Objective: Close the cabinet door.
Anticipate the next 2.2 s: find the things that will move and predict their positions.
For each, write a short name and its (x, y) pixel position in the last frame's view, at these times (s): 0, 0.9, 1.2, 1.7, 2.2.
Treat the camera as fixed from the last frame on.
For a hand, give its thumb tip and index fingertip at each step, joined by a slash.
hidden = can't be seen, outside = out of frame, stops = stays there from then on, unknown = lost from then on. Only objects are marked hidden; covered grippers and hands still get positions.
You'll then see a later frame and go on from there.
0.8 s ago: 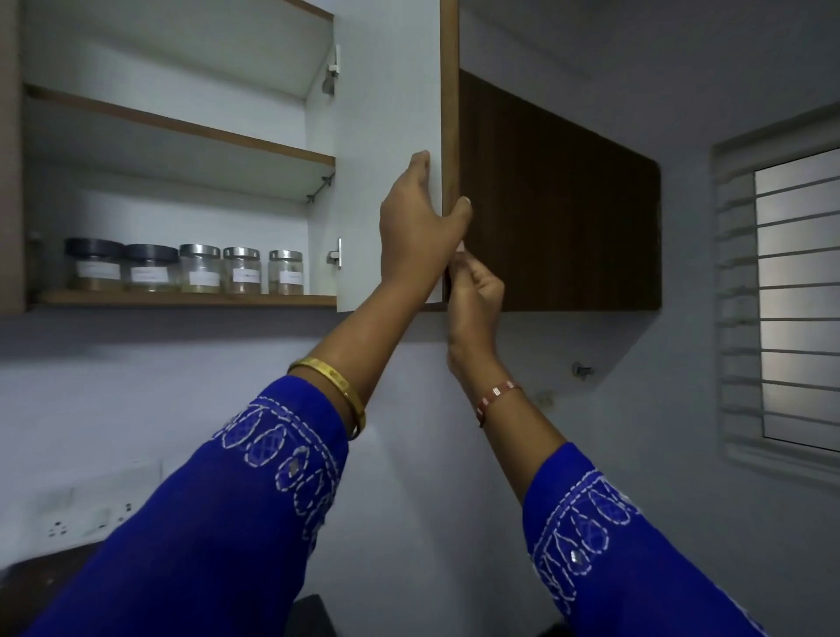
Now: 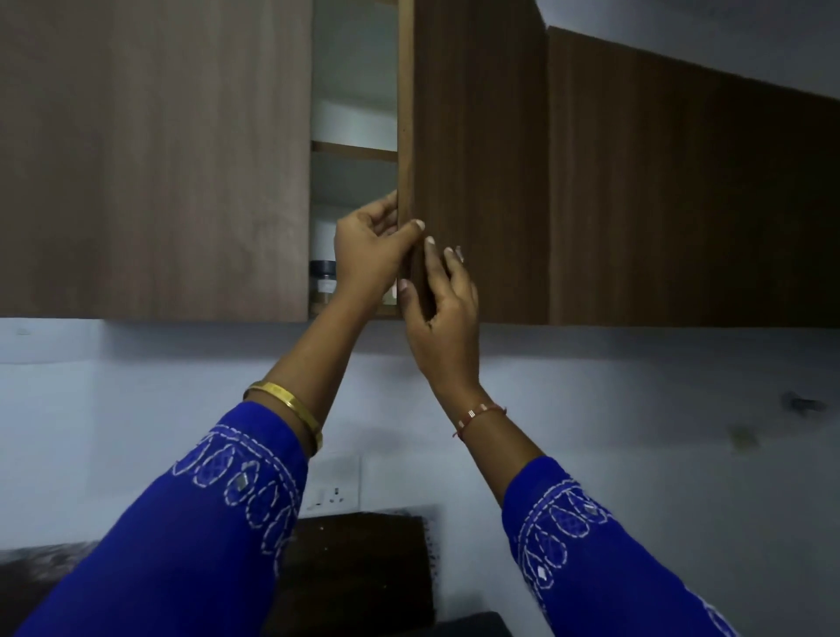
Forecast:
brown wooden cabinet door: (475, 158) (417, 210) (411, 215) (399, 232) (396, 242)
left hand: (416, 227)/(404, 200) (312, 270)/(310, 248) (313, 282)/(297, 248) (316, 292)/(313, 261) (320, 304)/(314, 272)
right hand: (403, 280)/(430, 236) (333, 299)/(341, 274) (331, 301)/(341, 272) (329, 303)/(340, 275) (328, 308)/(339, 275)

